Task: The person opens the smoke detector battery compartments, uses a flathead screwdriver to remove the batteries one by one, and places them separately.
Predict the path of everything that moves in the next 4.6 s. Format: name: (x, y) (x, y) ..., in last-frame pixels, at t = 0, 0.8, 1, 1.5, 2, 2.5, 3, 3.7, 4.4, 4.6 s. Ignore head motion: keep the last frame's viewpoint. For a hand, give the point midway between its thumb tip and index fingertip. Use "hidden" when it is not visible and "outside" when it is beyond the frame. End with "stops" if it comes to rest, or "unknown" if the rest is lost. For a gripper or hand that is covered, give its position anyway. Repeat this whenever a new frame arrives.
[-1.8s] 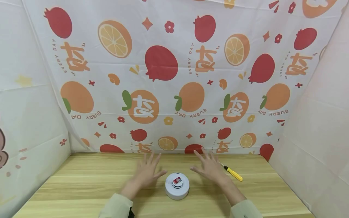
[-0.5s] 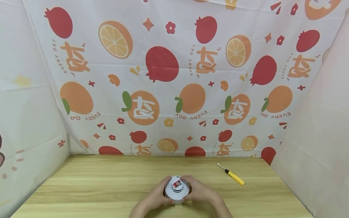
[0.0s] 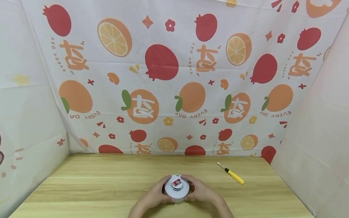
white round smoke detector: (177, 188) (177, 177) (178, 178) (177, 182) (177, 185) (178, 185) (179, 185) (179, 186) (178, 189) (178, 189)
left hand: (164, 189) (161, 177) (160, 179) (159, 181) (160, 187) (158, 186) (160, 186) (165, 187) (167, 192) (167, 191)
right hand: (173, 188) (176, 177) (177, 176) (177, 179) (177, 183) (179, 180) (178, 182) (170, 175) stops

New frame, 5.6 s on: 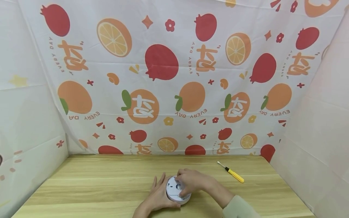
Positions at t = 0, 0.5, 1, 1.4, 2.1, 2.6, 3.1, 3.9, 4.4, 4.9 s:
white plastic cover plate: (178, 187) (174, 183) (176, 184) (176, 185) (176, 179) (192, 164) (202, 169) stops
blue and yellow battery: hidden hidden hidden hidden (171, 190) (171, 187) (171, 186) (171, 188) (176, 192) (178, 192)
right hand: (168, 190) (168, 189) (167, 189) (168, 189) (171, 182) (186, 167) (194, 173) (196, 168) (219, 172) (226, 175)

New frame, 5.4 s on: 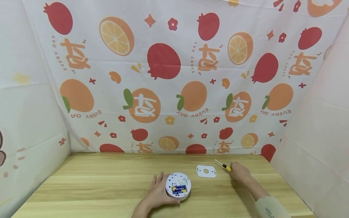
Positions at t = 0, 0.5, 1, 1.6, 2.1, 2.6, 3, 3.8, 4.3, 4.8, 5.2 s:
yellow-handled flathead screwdriver: (228, 169) (215, 164) (206, 168) (200, 178) (194, 179) (200, 177) (204, 183) (206, 181) (210, 180) (208, 176) (206, 176)
blue and yellow battery: (180, 191) (180, 190) (180, 191) (180, 191) (180, 191) (180, 190) (180, 190) (181, 189) (185, 186) (184, 181) (182, 179)
right hand: (223, 172) (209, 167) (201, 169) (196, 177) (191, 177) (195, 178) (198, 184) (200, 183) (203, 181) (203, 178) (200, 178)

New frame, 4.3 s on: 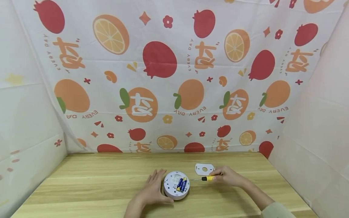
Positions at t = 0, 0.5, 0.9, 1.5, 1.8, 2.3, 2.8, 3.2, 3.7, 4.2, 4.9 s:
yellow-handled flathead screwdriver: (208, 179) (207, 176) (205, 175) (201, 175) (200, 175) (194, 172) (191, 170) (197, 172) (203, 181) stops
blue and yellow battery: (183, 185) (183, 180) (181, 178) stops
right hand: (202, 180) (202, 177) (199, 177) (194, 175) (194, 175) (188, 170) (184, 165) (192, 172) (197, 182) stops

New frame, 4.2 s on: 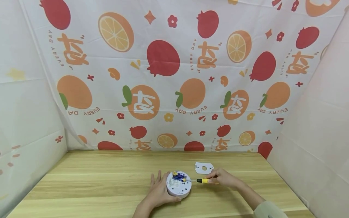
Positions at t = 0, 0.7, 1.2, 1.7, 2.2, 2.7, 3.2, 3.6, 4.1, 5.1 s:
yellow-handled flathead screwdriver: (204, 180) (200, 177) (200, 175) (207, 173) (218, 164) (227, 165) stops
blue and yellow battery: (179, 175) (179, 174) (180, 174) (180, 175) (180, 175) (181, 176) (184, 178) (184, 181) (183, 184) (180, 186)
right hand: (197, 181) (196, 181) (197, 181) (203, 177) (214, 167) (221, 167) (220, 165) (207, 161) (181, 172) (175, 187)

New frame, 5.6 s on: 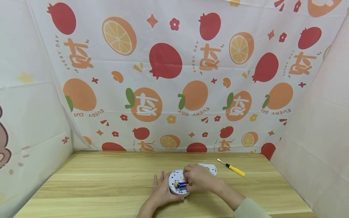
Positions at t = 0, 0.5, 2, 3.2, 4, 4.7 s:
blue and yellow battery: (184, 184) (191, 177) (216, 168) (224, 172) (224, 172) hidden
right hand: (178, 186) (183, 180) (209, 170) (218, 174) (217, 172) (202, 169)

